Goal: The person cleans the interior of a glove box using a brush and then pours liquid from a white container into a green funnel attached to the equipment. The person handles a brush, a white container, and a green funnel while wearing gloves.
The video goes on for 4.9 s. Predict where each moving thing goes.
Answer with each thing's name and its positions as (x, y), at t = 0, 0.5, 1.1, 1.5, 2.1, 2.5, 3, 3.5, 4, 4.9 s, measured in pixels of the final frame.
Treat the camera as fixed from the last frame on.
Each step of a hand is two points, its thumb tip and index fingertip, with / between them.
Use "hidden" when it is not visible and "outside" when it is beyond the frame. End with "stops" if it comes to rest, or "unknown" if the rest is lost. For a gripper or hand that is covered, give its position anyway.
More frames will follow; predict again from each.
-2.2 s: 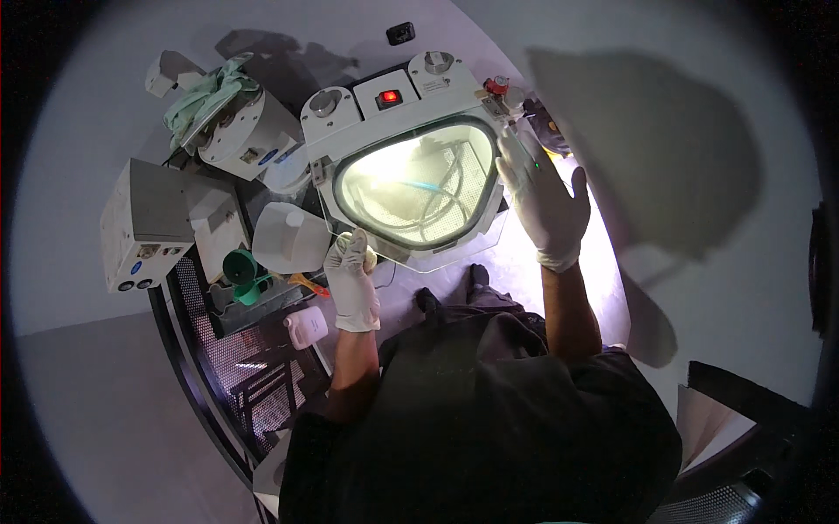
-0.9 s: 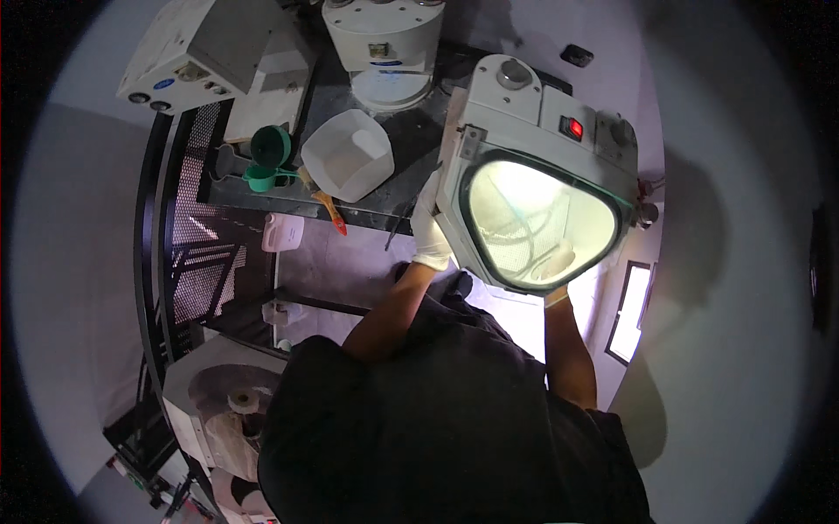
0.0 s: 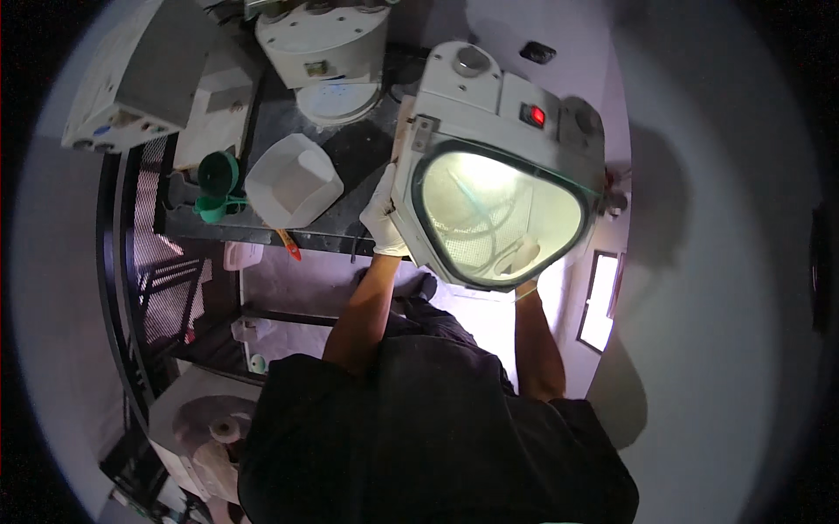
white sandblasting glove box with lit window: (501, 183) (481, 174) (479, 158) (462, 154) (461, 139) (453, 150) (449, 147) (455, 152) (483, 150) (516, 161)
left hand: (396, 189)/(390, 170) (385, 182)/(389, 173) (387, 168)/(393, 158) (377, 168)/(383, 165) (376, 168)/(386, 162) (371, 174)/(383, 167) (368, 172)/(374, 165) (375, 179)/(380, 172) (391, 169)/(398, 161) (428, 190)/(408, 152)
right hand: (517, 232)/(517, 230) (518, 216)/(515, 215) (520, 197)/(514, 196) (524, 194)/(518, 190) (537, 196)/(527, 189) (515, 198)/(512, 195) (532, 203)/(521, 198) (518, 197)/(510, 193) (529, 211)/(523, 207) (597, 92)/(616, 111)

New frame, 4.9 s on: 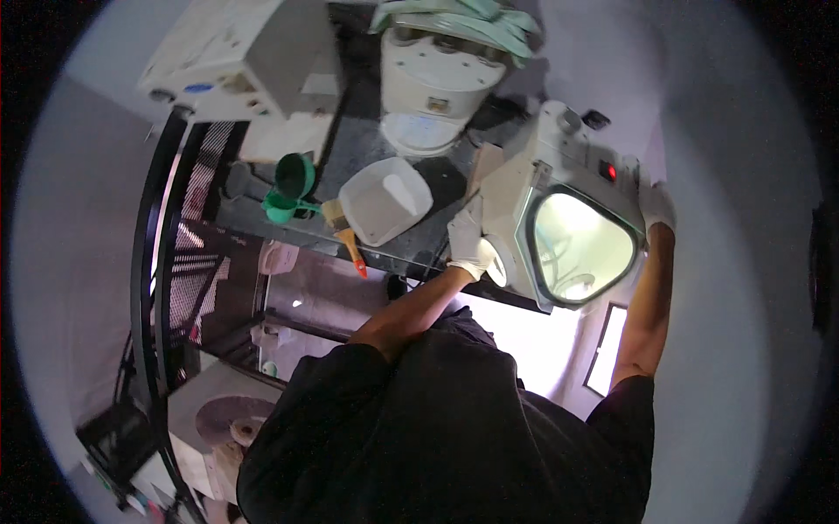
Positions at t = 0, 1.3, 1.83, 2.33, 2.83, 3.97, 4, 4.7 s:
round metal filler cap: hidden (637, 166) (636, 172) (637, 167) (636, 163) (456, 67) (450, 67) (446, 63)
left hand: (493, 233)/(482, 196) (479, 205)/(486, 198) (482, 210)/(481, 203) (481, 207)/(481, 199) (481, 208)/(482, 200) (469, 261)/(462, 244) (465, 270)/(460, 255) (297, 201)/(287, 215)
right hand: (644, 168)/(654, 184) (627, 160)/(634, 161) (626, 171)/(626, 165) (625, 163)/(623, 160) (626, 163)/(629, 159) (454, 80)/(453, 65) (454, 79)/(453, 64) (427, 181)/(436, 161)

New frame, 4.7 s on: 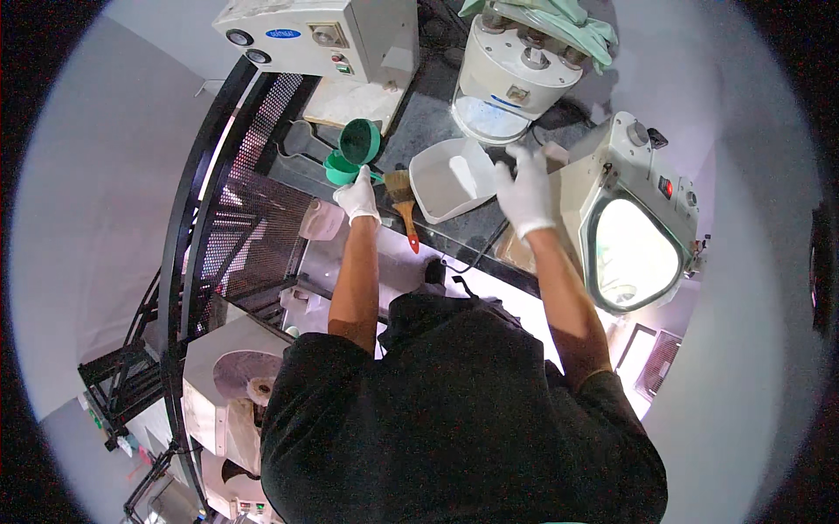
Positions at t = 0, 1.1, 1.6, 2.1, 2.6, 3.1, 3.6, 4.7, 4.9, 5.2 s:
green funnel: (359, 140) (359, 140) (362, 140) (427, 150) (698, 171) (700, 169) (713, 191) (717, 201) stops
small green strainer: (341, 168) (371, 149) (367, 148) (426, 144) (702, 159) (705, 161) (714, 180) (724, 199) stops
white plastic container: (454, 179) (454, 179) (454, 179) (454, 179) (454, 179) (454, 179) (454, 179) (421, 190) (417, 190) (425, 210)
left hand: (362, 165)/(348, 178) (368, 171)/(361, 170) (351, 150)/(343, 156) (406, 148)/(413, 148) (671, 149)/(664, 157) (681, 139)/(673, 146) (715, 159)/(702, 127) (384, 203)/(391, 198) (380, 204)/(389, 198) (381, 221)/(388, 211)
right hand: (502, 166)/(513, 149) (494, 196)/(503, 178) (494, 205)/(504, 183) (488, 198)/(507, 143) (669, 277)/(695, 262) (649, 354)/(667, 340) (650, 342)/(669, 322) (454, 255)/(487, 195) (445, 240)/(476, 174) (447, 247)/(491, 185)

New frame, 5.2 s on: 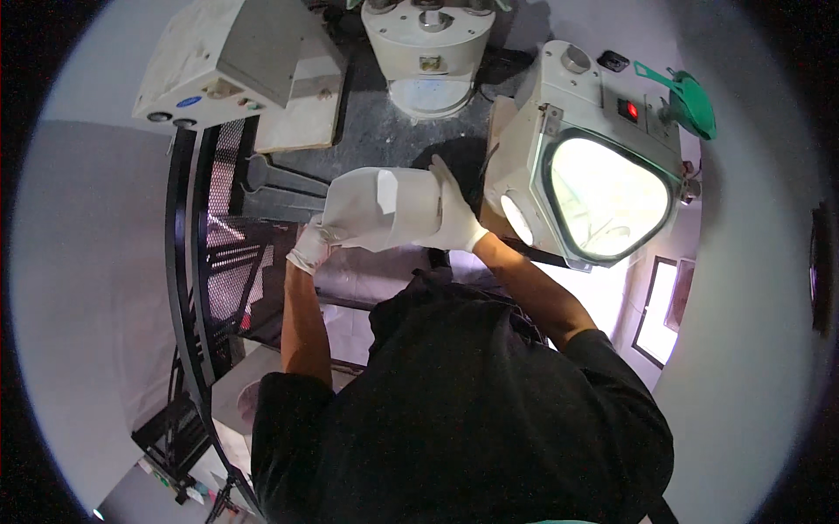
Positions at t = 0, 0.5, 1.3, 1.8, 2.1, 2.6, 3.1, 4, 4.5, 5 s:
small green strainer: (697, 102) (697, 102) (683, 87) (686, 92) (688, 91) (692, 89) (693, 88) (691, 89) (698, 90) (691, 80)
white plastic container: (381, 208) (497, 154) (757, 128) (758, 99) hidden (763, 102) (765, 100) (765, 95) (768, 87) hidden
left hand: (346, 231)/(351, 219) (406, 160)/(426, 136) (656, 85)/(635, 74) (655, 86)/(634, 74) (658, 82)/(637, 74) (667, 82)/(643, 71) (666, 78)/(644, 71) (663, 77)/(642, 67) (667, 80)/(647, 71) (661, 70)/(642, 66)
right hand: (414, 237)/(436, 163) (509, 233)/(602, 166) unknown

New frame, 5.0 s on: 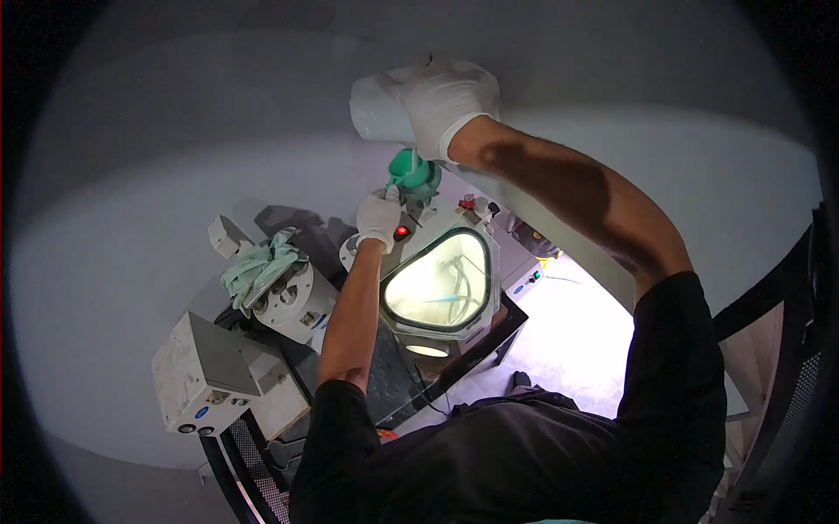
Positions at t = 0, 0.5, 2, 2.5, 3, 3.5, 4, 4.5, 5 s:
right hand: (427, 130)/(385, 72) (430, 132)/(384, 73) (431, 132)/(381, 75) (431, 137)/(380, 78) (431, 136)/(377, 78) (434, 136)/(380, 83) stops

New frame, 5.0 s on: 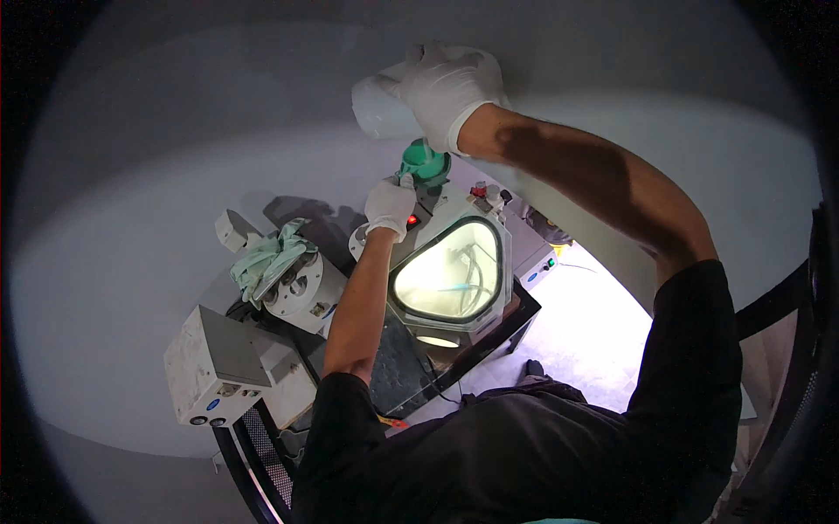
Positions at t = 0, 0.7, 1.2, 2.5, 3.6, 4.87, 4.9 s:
white plastic container: (408, 98) (403, 97) (402, 102) (406, 104) (406, 105) (440, 103) (448, 101)
right hand: (443, 129)/(379, 78) (437, 120)/(375, 73) (434, 128)/(374, 80) (436, 131)/(377, 82) (434, 124)/(372, 82) (468, 140)/(462, 65) (475, 141)/(477, 67)

